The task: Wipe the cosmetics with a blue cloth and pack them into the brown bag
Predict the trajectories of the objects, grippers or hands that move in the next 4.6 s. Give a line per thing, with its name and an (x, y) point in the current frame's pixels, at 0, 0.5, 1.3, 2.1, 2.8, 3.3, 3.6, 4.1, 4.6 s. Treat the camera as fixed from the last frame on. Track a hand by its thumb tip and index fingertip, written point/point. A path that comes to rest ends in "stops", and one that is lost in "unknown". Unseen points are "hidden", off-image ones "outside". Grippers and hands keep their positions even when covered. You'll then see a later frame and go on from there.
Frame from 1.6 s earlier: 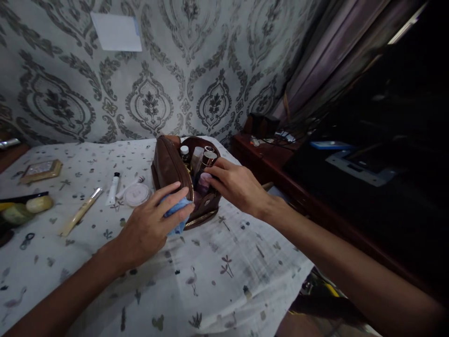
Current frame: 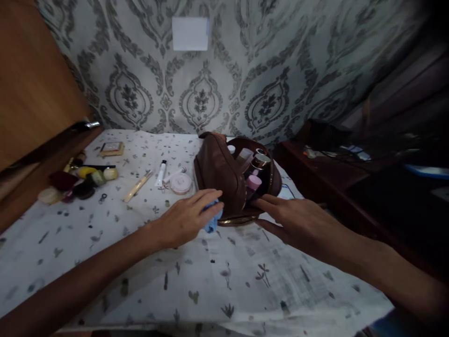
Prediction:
blue cloth: (213, 214) (137, 184) (142, 197) (153, 204) (136, 195) (128, 188) (132, 188) (162, 210) (156, 204)
slim beige tube with metallic cap: (138, 185) (145, 187) (157, 190) (168, 201) (161, 196) (151, 198) (155, 197) (162, 200) (168, 203)
left hand: (195, 211)/(220, 205) (134, 189)/(136, 182) (145, 202)/(142, 199) (164, 212)/(160, 204) (145, 187)/(140, 205) (134, 178)/(134, 188) (140, 183)/(137, 193) (162, 215)/(167, 202) (153, 211)/(158, 203)
right hand: (258, 216)/(254, 211) (178, 238)/(175, 235) (163, 202)/(166, 194) (175, 198)/(174, 192) (178, 192)/(178, 187) (166, 201)/(170, 205) (171, 196)/(177, 203) (164, 204)/(170, 211) (176, 191)/(181, 205)

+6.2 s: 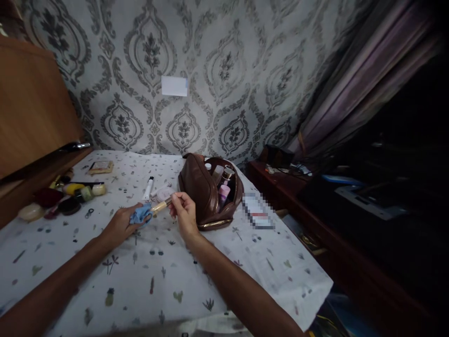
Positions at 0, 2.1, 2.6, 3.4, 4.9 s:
blue cloth: (141, 214) (199, 193) (196, 195) stops
slim beige tube with metallic cap: (159, 206) hidden (223, 168) (216, 172) hidden
left hand: (147, 216)/(142, 221) (187, 192)/(209, 185) (183, 196)/(205, 186) stops

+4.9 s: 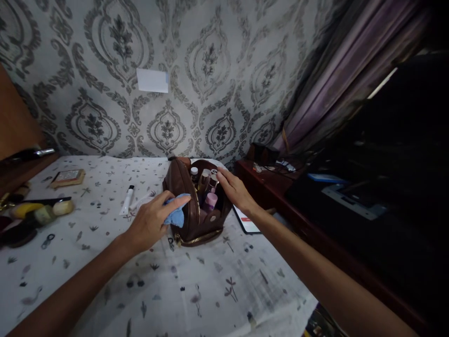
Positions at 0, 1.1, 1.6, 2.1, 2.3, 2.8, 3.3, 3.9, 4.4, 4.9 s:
blue cloth: (176, 212) (160, 225) (122, 215) (84, 207) (35, 204) (83, 209) (76, 198) (77, 192) (77, 188) (101, 211)
black tube with silver cap: (51, 200) (51, 200) hidden hidden hidden hidden hidden hidden hidden (126, 215)
round green jar with dark lid: (44, 214) (44, 214) (44, 214) hidden hidden hidden (73, 216) (80, 211) stops
left hand: (160, 216)/(188, 197) (148, 230)/(168, 207) (112, 220)/(125, 207) (70, 215)/(78, 199) (32, 216)/(29, 201) (75, 220)/(83, 199) (68, 210)/(72, 191) unknown
right hand: (216, 172)/(212, 168) (182, 245)/(170, 229) (136, 267)/(125, 257) (128, 266)/(121, 259) (129, 267)/(122, 260) (129, 267)/(122, 261) (129, 269)/(121, 263) (124, 274)/(120, 267) (126, 274)/(122, 266) (135, 251)/(140, 227)

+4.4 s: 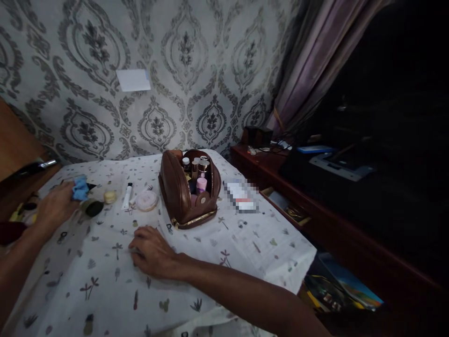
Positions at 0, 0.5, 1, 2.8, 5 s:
blue cloth: (80, 189) (99, 202) (132, 219) (119, 221) hidden
black tube with silver cap: hidden (122, 204) (139, 202) (124, 209) (167, 181)
left hand: (79, 195)/(79, 193) (121, 199)/(105, 208) (144, 225)/(140, 228) (131, 217)/(137, 217) unknown
right hand: (131, 256)/(128, 250) (136, 235)/(139, 216) (136, 226)/(143, 227) (133, 227)/(138, 236) (185, 206)/(187, 205)

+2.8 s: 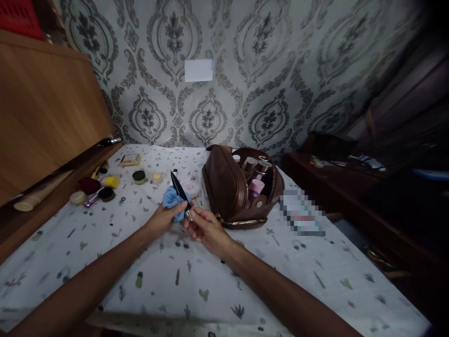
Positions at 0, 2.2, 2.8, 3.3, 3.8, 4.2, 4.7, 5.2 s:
blue cloth: (173, 201) hidden (235, 206) (261, 218) (258, 227) (258, 229) (248, 226) (249, 229)
black tube with silver cap: (180, 192) (236, 173) (257, 193) (320, 179) (290, 168) (254, 165) (262, 161) hidden
right hand: (189, 211)/(188, 220) (255, 206)/(251, 205) (273, 228)/(267, 228) (379, 192)/(370, 185) (318, 163)/(313, 157) (261, 156)/(255, 156) (264, 150)/(259, 151) (248, 151)/(242, 151)

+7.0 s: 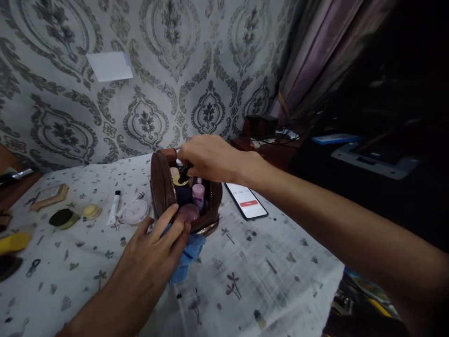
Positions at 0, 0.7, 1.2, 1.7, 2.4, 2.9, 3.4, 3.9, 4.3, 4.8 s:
blue cloth: (186, 256) (187, 256) (188, 256) (190, 258) (118, 217) (104, 216) (132, 228) (111, 220) (97, 228) (97, 230)
white tube with black cap: (114, 208) (114, 208) (114, 208) (114, 208) (114, 208) (104, 206) (126, 212) (121, 250) (112, 262) (118, 264)
left hand: (171, 241)/(188, 225) (172, 242)/(189, 225) (170, 245)/(189, 226) (168, 249)/(190, 226) (106, 228)/(117, 210) (99, 223)/(104, 219) (127, 247)/(132, 226) (115, 221)/(114, 218) (106, 222)/(107, 230) (109, 220)/(109, 226)

